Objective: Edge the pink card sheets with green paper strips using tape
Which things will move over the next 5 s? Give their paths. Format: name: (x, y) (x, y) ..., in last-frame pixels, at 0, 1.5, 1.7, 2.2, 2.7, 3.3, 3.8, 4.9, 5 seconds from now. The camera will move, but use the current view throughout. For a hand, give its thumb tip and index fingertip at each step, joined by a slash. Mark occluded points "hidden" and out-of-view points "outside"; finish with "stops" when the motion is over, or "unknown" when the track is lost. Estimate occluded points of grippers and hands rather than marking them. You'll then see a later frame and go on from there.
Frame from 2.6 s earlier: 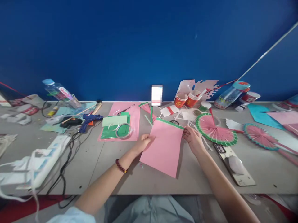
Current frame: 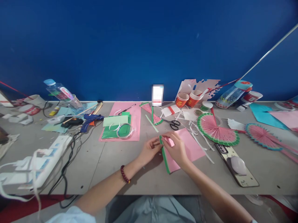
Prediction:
left hand: (165, 145)/(166, 138) (166, 147)/(167, 139) (161, 141)/(163, 142) (161, 141)/(161, 145) (161, 142)/(159, 145) (160, 141)/(159, 145) (159, 141)/(157, 145) (160, 142)/(160, 146) (161, 142)/(159, 147)
right hand: (164, 139)/(162, 137) (164, 138)/(164, 140) (163, 140)/(162, 141) (162, 144)/(159, 146) (161, 146)/(158, 148) (160, 145)/(158, 145) (160, 145)/(159, 143) (160, 146)/(158, 147) (161, 146)/(158, 147)

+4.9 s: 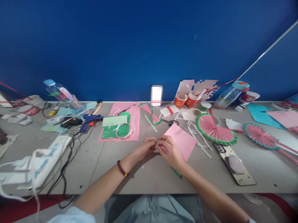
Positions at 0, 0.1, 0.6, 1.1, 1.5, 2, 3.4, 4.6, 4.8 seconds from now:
pink card sheet with green edge: (178, 147) (178, 147) (178, 149) (178, 160) (172, 159) (168, 158) (166, 155) stops
light green paper strip: (151, 123) (151, 123) (151, 123) (151, 123) (151, 123) (151, 123) (152, 130) (154, 132) (163, 124)
left hand: (159, 141)/(159, 146) (159, 141)/(158, 146) (159, 141)/(160, 145) (160, 141)/(158, 144) (155, 137)/(155, 141) (154, 135)/(153, 134) (160, 143)/(160, 140) (143, 127)/(147, 132) (151, 132)/(153, 137)
right hand: (159, 146)/(157, 147) (160, 146)/(157, 147) (160, 144)/(158, 141) (164, 141)/(162, 141) (166, 140)/(163, 139) (169, 138)/(166, 137) (161, 136)/(160, 134) (168, 139)/(167, 138) (171, 132)/(170, 130)

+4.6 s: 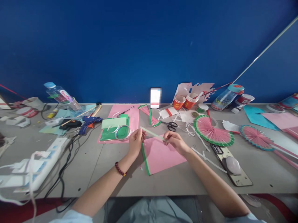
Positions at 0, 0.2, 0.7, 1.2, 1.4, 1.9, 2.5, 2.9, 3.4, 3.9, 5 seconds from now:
light green paper strip: (153, 134) (162, 126) (158, 132) (158, 137) (163, 145) (164, 144) (164, 150) (164, 150) (168, 145) (162, 153) (163, 140)
white tape roll: (122, 133) (122, 133) (124, 132) (146, 127) (154, 133) (154, 145) (156, 151) (157, 154) (156, 152) (153, 147) (155, 152)
left hand: (142, 129)/(146, 134) (150, 134)/(152, 138) (128, 140)/(128, 137) (144, 133)/(145, 131) (150, 132)/(149, 133) (151, 135)/(152, 137) (154, 138)/(154, 142) (157, 142)/(156, 142) (156, 139)/(155, 141) (154, 139)/(153, 140) (153, 138)/(154, 138)
right hand: (167, 141)/(165, 139) (170, 134)/(169, 132) (163, 139)/(159, 136) (164, 135)/(163, 137) (165, 135)/(163, 136) (164, 136)/(163, 137) (161, 144)/(159, 142) (161, 143)/(156, 139) (165, 137)/(165, 136) (161, 140)/(162, 139) (164, 135)/(164, 131)

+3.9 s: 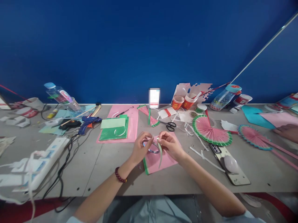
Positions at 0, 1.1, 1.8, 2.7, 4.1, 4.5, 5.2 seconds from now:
light green paper strip: (161, 152) (161, 139) (161, 141) (161, 140) (159, 139) stops
white tape roll: (151, 146) (153, 151) (155, 154) (153, 147) (150, 144) stops
left hand: (153, 138)/(152, 140) (151, 137)/(152, 137) (155, 141)/(158, 141) (147, 137)/(155, 143) (157, 144)/(158, 147) (155, 142)/(156, 146) (154, 142)/(156, 146)
right hand: (159, 140)/(160, 139) (162, 135)/(162, 131) (163, 134)/(163, 133) (163, 133)/(163, 131) (160, 136)/(160, 134) (159, 138)/(157, 137) (159, 138)/(158, 135)

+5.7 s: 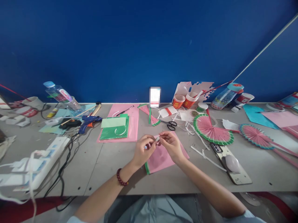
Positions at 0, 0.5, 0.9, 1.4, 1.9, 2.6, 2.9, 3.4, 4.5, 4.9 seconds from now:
light green paper strip: (158, 139) (158, 138) (158, 139) (169, 132) (168, 141) (160, 149) (160, 152) (161, 150) (163, 151) (167, 157)
white tape roll: (149, 145) (149, 145) (149, 145) (148, 144) (150, 148) (152, 151) stops
left hand: (156, 142)/(156, 146) (156, 142)/(156, 146) (156, 142)/(156, 146) (155, 140)/(155, 146) (154, 140)/(153, 147) (154, 141)/(153, 150) (156, 144)/(153, 152) (160, 148)/(155, 155) (159, 145)/(153, 153) (158, 145)/(153, 153)
right hand: (160, 138)/(161, 136) (160, 138)/(160, 136) (159, 138)/(158, 139) (182, 125)/(183, 127) (170, 136)/(174, 139) (161, 143)/(159, 138) (162, 143)/(162, 144) (162, 148)/(160, 145) (163, 142)/(163, 140) (164, 141)/(163, 139)

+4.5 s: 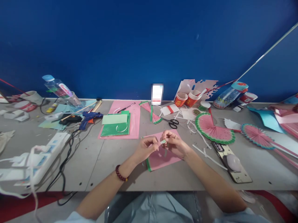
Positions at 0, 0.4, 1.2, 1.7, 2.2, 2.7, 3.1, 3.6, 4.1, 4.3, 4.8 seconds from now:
light green paper strip: (166, 149) (169, 155) (168, 155) (168, 155) (168, 155) (169, 151) (170, 156) (170, 156) (170, 156) stops

